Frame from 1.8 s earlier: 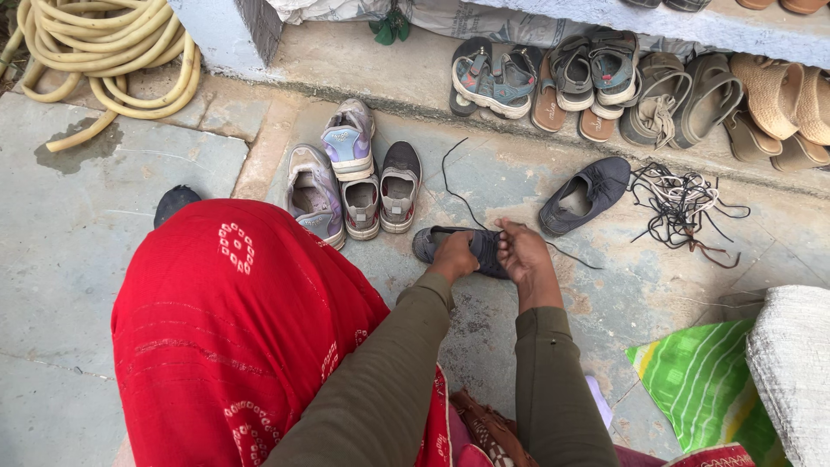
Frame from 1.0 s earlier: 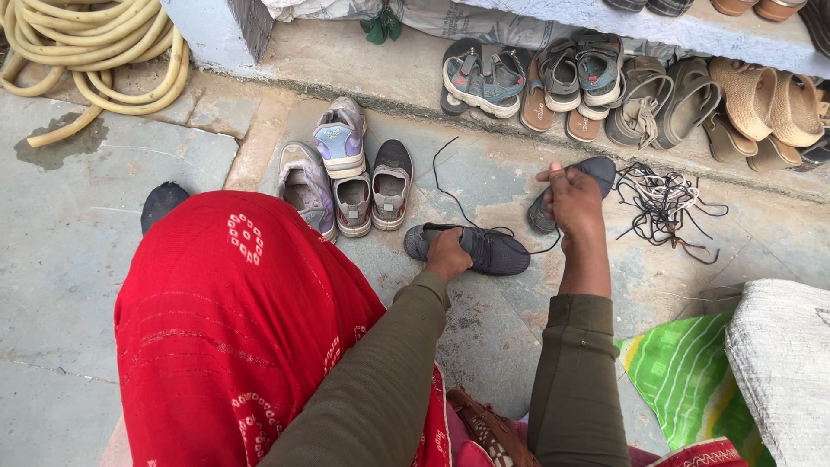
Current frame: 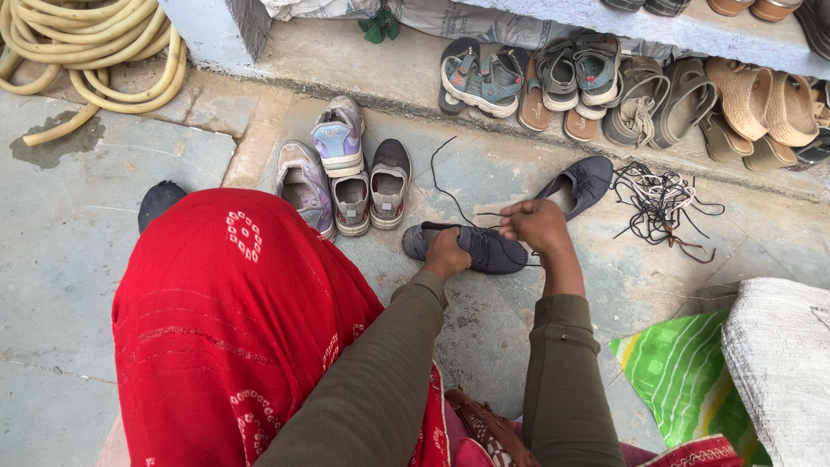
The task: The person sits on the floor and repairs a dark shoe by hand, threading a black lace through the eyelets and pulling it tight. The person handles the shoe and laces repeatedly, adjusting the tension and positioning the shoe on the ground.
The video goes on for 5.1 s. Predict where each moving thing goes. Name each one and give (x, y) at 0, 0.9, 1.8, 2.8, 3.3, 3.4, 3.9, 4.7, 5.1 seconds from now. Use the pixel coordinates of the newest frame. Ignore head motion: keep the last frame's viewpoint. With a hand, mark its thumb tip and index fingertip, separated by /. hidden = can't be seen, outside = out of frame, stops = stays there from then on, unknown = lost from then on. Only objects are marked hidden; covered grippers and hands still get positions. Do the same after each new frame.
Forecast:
right hand: (510, 217)/(503, 216) (485, 249)/(488, 249) (483, 254)/(483, 254) (477, 255)/(481, 257) (476, 265)/(483, 268) (475, 264)/(481, 269) (474, 261)/(481, 263) stops

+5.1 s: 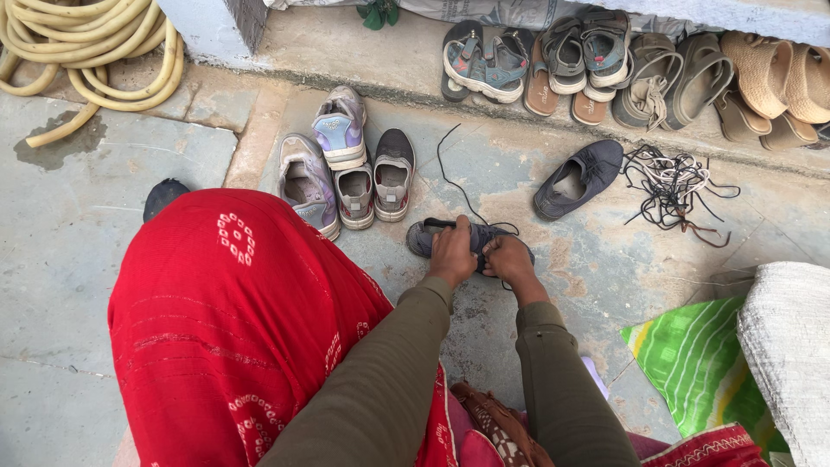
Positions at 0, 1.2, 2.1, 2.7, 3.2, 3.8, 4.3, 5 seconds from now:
dark navy lace-up shoe: (473, 245) (471, 244) (469, 227) (468, 226) (470, 215) (469, 220) (468, 221) (472, 227)
black shoelace: (472, 211) (472, 210) (459, 198) (458, 197) (485, 189) (487, 191) (464, 198) (471, 201)
left hand: (473, 257)/(465, 230) (471, 254)/(459, 230) (476, 236)/(457, 222) (477, 232)/(458, 221) (473, 220)/(455, 213) (475, 227)/(453, 209) (478, 227)/(471, 226) (473, 226)/(470, 220)
right hand: (486, 248)/(486, 254) (480, 248)/(484, 253) (482, 244)/(488, 232) (483, 240)/(488, 238) (586, 161)/(581, 161) (604, 113)/(609, 110) (483, 237)/(495, 238) (478, 261)/(481, 269)

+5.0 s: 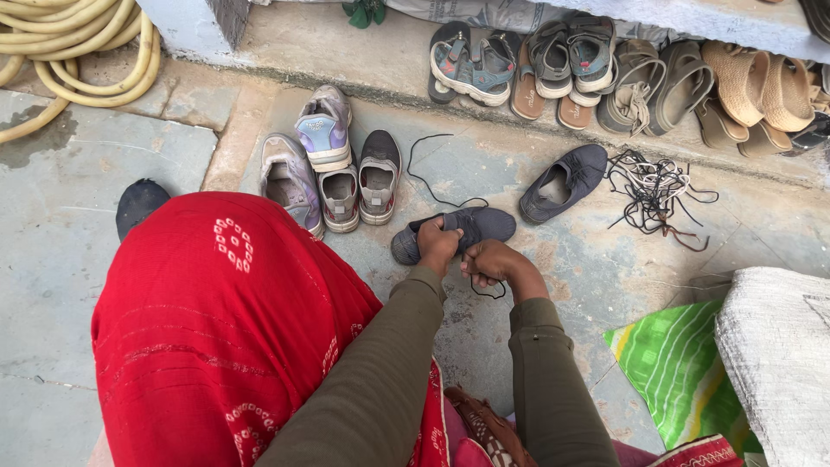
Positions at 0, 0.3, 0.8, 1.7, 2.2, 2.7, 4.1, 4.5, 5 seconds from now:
dark navy lace-up shoe: (459, 231) (457, 235) (461, 243) (462, 248) (462, 250) stops
left hand: (461, 230)/(457, 224) (459, 236)/(459, 223) (457, 226)/(455, 236) (457, 228)/(457, 237) (459, 233)/(460, 243) (455, 231)/(452, 246) stops
right hand: (465, 266)/(468, 273) (484, 238)/(493, 243) (488, 224)/(487, 221) (471, 235)/(472, 238) (471, 240)/(473, 244) (466, 244)/(469, 245) (464, 246)/(465, 245) (464, 244)/(478, 242) (465, 241)/(463, 232)

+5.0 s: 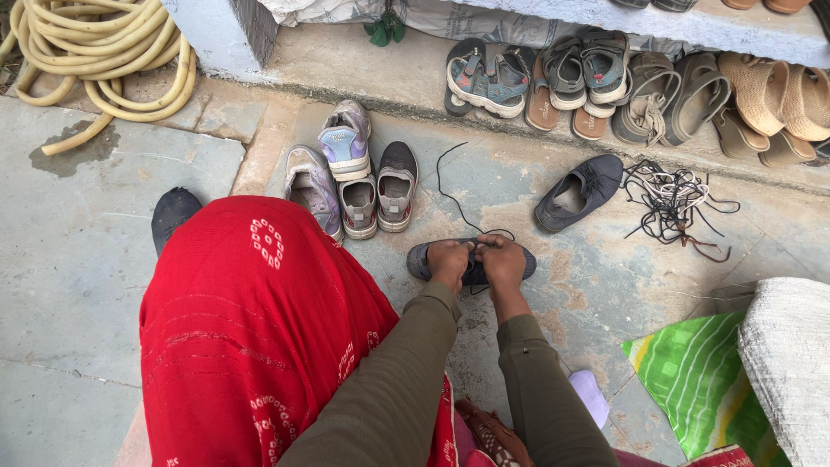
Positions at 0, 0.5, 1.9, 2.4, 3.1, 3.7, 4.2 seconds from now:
black shoelace: (472, 226) (471, 227) (498, 222) (464, 218) (456, 221) (460, 220) (486, 214)
left hand: (472, 244)/(467, 253) (471, 248)/(465, 257) (493, 273)/(472, 251) (478, 247)/(467, 241) (472, 250)/(476, 249) (476, 249)/(467, 239) (484, 274)/(468, 240)
right hand: (479, 248)/(478, 239) (478, 247)/(480, 247) (567, 104)/(570, 103) (522, 220)/(521, 217) (498, 234)/(493, 235) (501, 232)/(498, 226) (526, 208)/(523, 205)

